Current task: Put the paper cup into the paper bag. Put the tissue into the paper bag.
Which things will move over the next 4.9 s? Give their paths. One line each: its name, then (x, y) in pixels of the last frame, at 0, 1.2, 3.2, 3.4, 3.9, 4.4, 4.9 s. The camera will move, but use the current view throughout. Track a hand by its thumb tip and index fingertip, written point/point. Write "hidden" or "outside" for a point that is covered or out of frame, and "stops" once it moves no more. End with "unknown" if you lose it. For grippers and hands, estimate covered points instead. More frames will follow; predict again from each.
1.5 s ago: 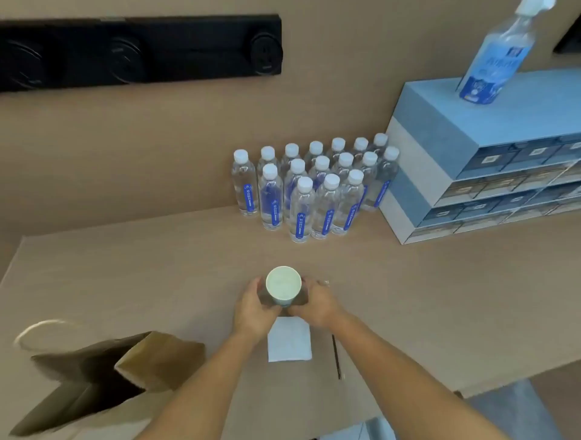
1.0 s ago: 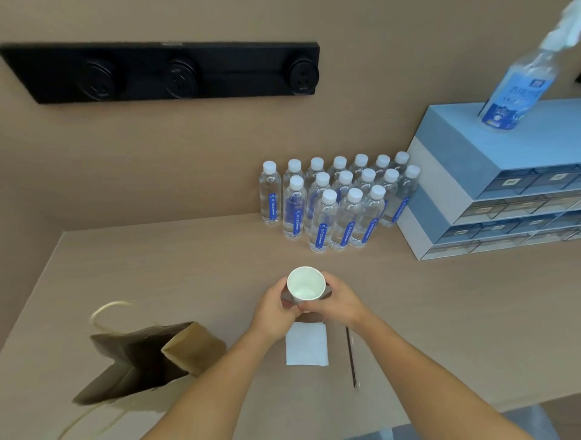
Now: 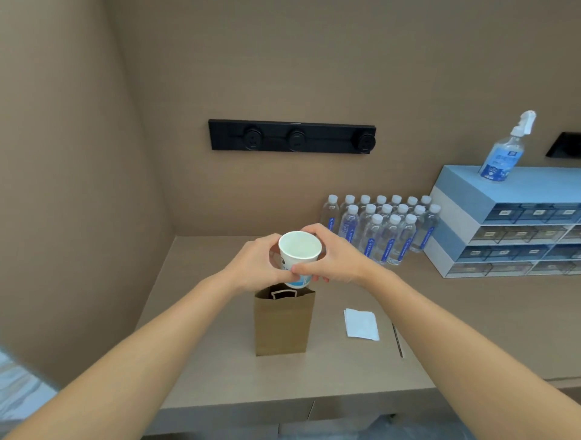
white paper cup: (299, 258) (285, 270) hidden hidden hidden (278, 300) (278, 300)
left hand: (299, 278)/(295, 251) (267, 292)/(267, 274) (258, 320)/(261, 304) (244, 305)/(264, 280) (242, 333)/(236, 317) (248, 359)/(226, 333) (243, 348)/(225, 336)
right hand: (294, 269)/(297, 239) (281, 282)/(289, 258) (278, 315)/(275, 315) (285, 295)/(285, 300) (346, 286)/(338, 283) (365, 326)/(350, 307) (355, 323)/(355, 319)

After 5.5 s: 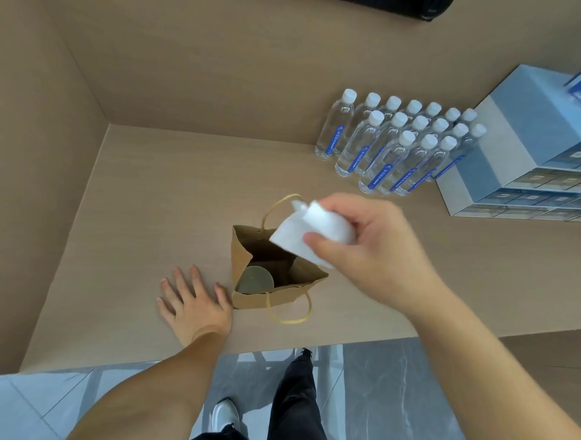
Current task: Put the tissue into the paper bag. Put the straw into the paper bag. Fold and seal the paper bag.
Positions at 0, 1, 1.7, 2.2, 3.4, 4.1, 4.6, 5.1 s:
white tissue: (310, 233) hidden hidden (290, 253) stops
wrapped dark straw: (389, 249) (389, 249) (389, 249) (389, 249) (377, 233) (325, 233) hidden hidden
left hand: (215, 290)/(192, 270) (214, 285)/(190, 270) (214, 286)/(190, 269) (222, 290)/(199, 274) (215, 288)/(191, 273) (215, 287)/(191, 272) (215, 286)/(191, 272) (221, 280)/(208, 259)
right hand: (311, 235)/(307, 217) (263, 251)/(262, 258) (284, 258)/(277, 247) (340, 224)/(350, 235) (365, 244)/(370, 244) (318, 235)/(322, 231) (322, 233)/(326, 230) (340, 272)/(332, 252)

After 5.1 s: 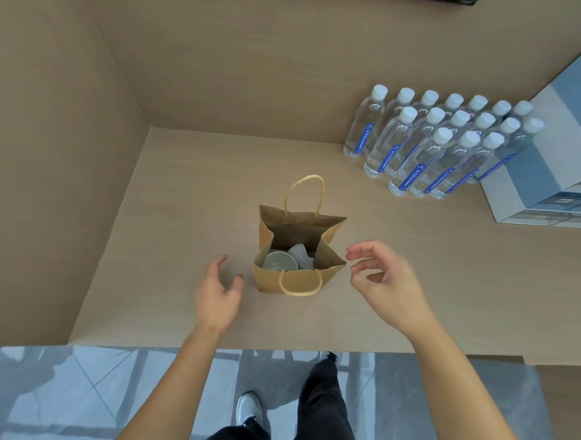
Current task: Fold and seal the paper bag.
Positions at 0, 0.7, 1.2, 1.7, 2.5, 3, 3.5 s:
brown paper bag: (297, 251) (296, 259) (292, 267) (295, 268) (293, 267) (297, 248) (309, 186)
left hand: (240, 277)/(229, 256) (263, 261)/(267, 221) (254, 255)/(271, 241) (272, 258)/(280, 241) (271, 262)/(269, 244) (282, 255)/(280, 231) (296, 191)/(294, 170)
right hand: (355, 277)/(346, 256) (320, 265)/(339, 234) (328, 256)/(321, 248) (314, 258)/(316, 241) (312, 262)/(318, 262) (311, 250)/(315, 244) (323, 185)/(326, 178)

